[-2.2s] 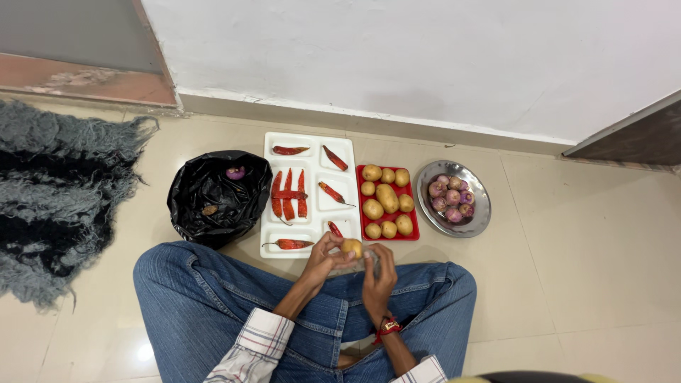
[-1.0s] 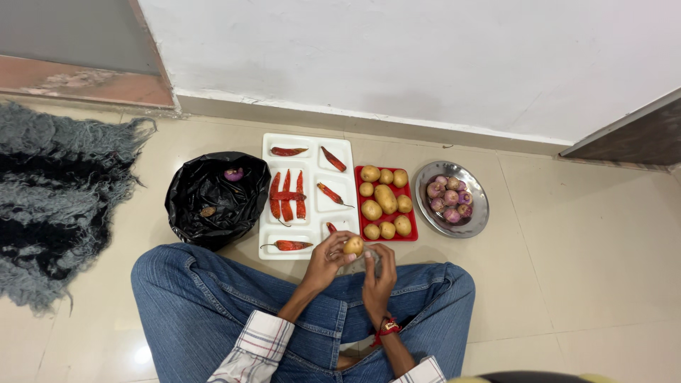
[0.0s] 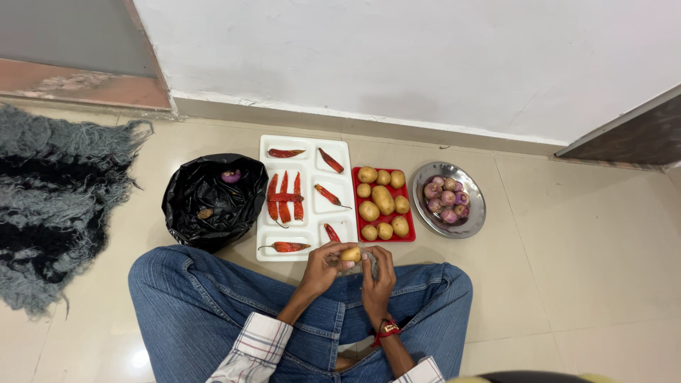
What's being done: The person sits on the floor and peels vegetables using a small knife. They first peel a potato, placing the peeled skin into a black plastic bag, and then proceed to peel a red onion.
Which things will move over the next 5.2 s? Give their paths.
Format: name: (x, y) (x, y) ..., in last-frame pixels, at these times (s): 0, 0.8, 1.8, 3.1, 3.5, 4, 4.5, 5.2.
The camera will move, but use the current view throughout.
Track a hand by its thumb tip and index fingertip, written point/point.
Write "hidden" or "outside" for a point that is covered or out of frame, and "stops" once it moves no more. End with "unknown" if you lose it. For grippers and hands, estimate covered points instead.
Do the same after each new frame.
left hand: (355, 265)/(357, 246) (343, 252)/(339, 246) (350, 260)/(350, 242) (350, 261)/(345, 240) (352, 263)/(349, 243) (356, 268)/(354, 247) stops
right hand: (365, 257)/(367, 249) (351, 264)/(351, 246) (364, 261)/(364, 250) (365, 256)/(366, 247) (366, 258)/(365, 247) (368, 255)/(366, 246) (368, 257)/(365, 245) (359, 256)/(359, 243)

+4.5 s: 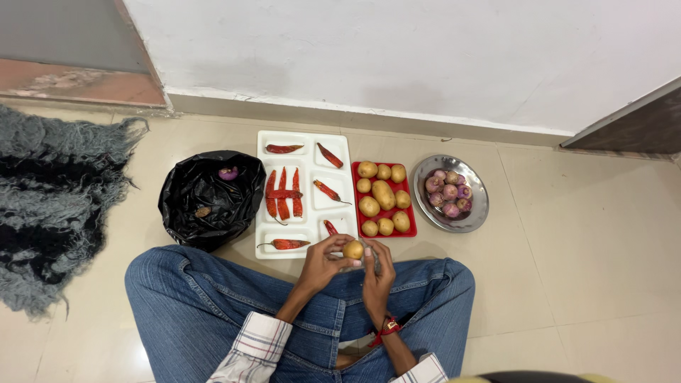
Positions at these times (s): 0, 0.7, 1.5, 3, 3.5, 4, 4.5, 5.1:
left hand: (360, 265)/(355, 241) (356, 265)/(352, 240) (356, 261)/(354, 240) (352, 268)/(350, 243) (353, 263)/(347, 243) (356, 263)/(346, 249) (357, 258)/(356, 238) (345, 242)/(356, 237)

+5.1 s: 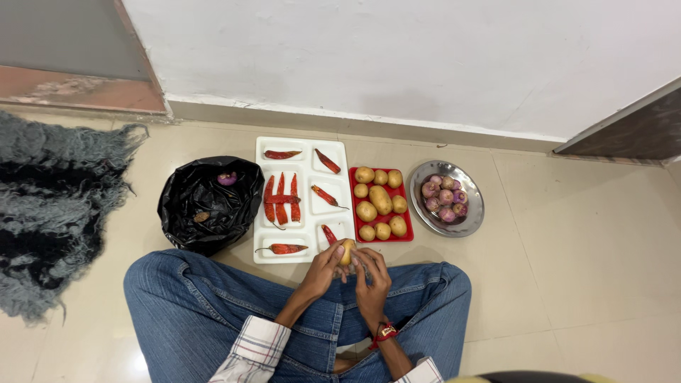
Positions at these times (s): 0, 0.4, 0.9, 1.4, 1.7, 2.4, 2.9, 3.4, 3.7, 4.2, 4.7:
small yellow potato: (346, 251) (349, 258) (350, 253) (346, 248) (346, 249) (386, 243) (415, 210) (405, 212) (404, 213) (402, 214) (394, 215)
grey steel scrubber: (364, 270) (368, 271) (368, 268) (370, 265) (370, 265) (406, 246) (427, 221) (420, 219) stops
left hand: (344, 248)/(354, 242) (346, 253)/(356, 248) (346, 251)/(356, 244) (342, 249)/(345, 240) (340, 250)/(345, 240) (372, 246)/(377, 239) (405, 215)/(407, 205) (396, 207)/(397, 192) (394, 208)/(396, 194) (397, 215)/(405, 197) (388, 224)/(389, 192)
right hand: (356, 261)/(353, 250) (364, 260)/(359, 253) (363, 259)/(358, 249) (364, 258)/(362, 246) (364, 256)/(361, 245) (387, 254)/(391, 233) (416, 214)/(424, 208) (401, 215)/(415, 207) (399, 217)/(414, 209) (399, 215)/(410, 210) (402, 217)/(410, 214)

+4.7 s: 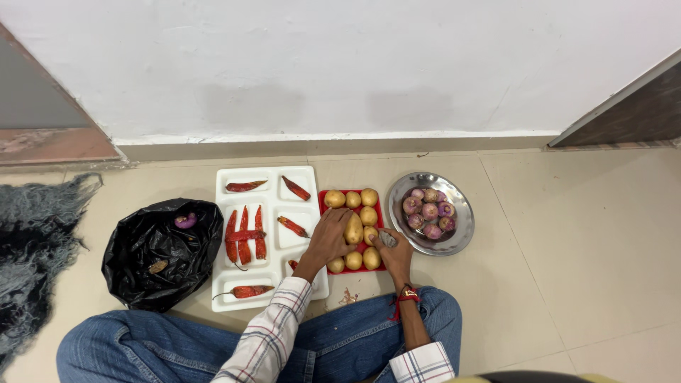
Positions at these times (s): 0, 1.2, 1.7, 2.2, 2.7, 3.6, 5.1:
grey steel scrubber: (387, 238) (384, 238) (351, 240) (256, 250) (199, 254) (300, 266) (322, 290)
red onion: (185, 220) (185, 220) (185, 220) (185, 220) (179, 219) (260, 260) (299, 276)
left hand: (355, 247)/(352, 212) (366, 349)/(377, 344) (340, 372)/(357, 374) (181, 265)/(182, 259) (185, 238)/(166, 208) (254, 278)/(258, 247) (307, 294)/(303, 268)
right hand: (371, 237)/(381, 231) (372, 231)/(373, 225) (343, 232)/(343, 224) (249, 247)/(235, 237) (187, 253)/(184, 225) (302, 265)/(300, 250) (314, 283)/(308, 275)

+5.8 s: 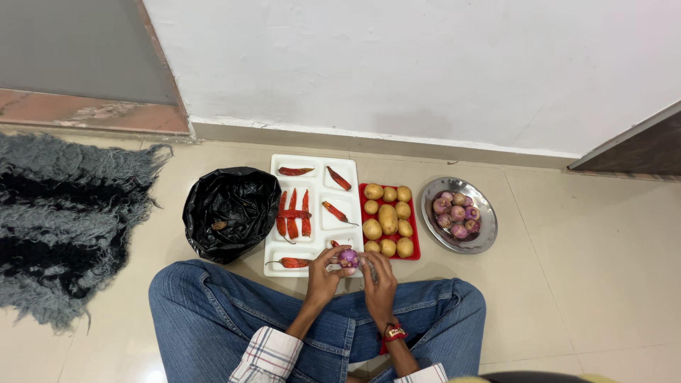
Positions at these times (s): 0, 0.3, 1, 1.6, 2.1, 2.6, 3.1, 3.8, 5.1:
left hand: (356, 272)/(351, 249) (357, 269)/(352, 248) (362, 269)/(358, 244) (359, 276)/(345, 236) (350, 271)/(345, 239) (345, 275)/(350, 248) (347, 274)/(348, 242) (362, 279)/(350, 242) (359, 273)/(354, 248)

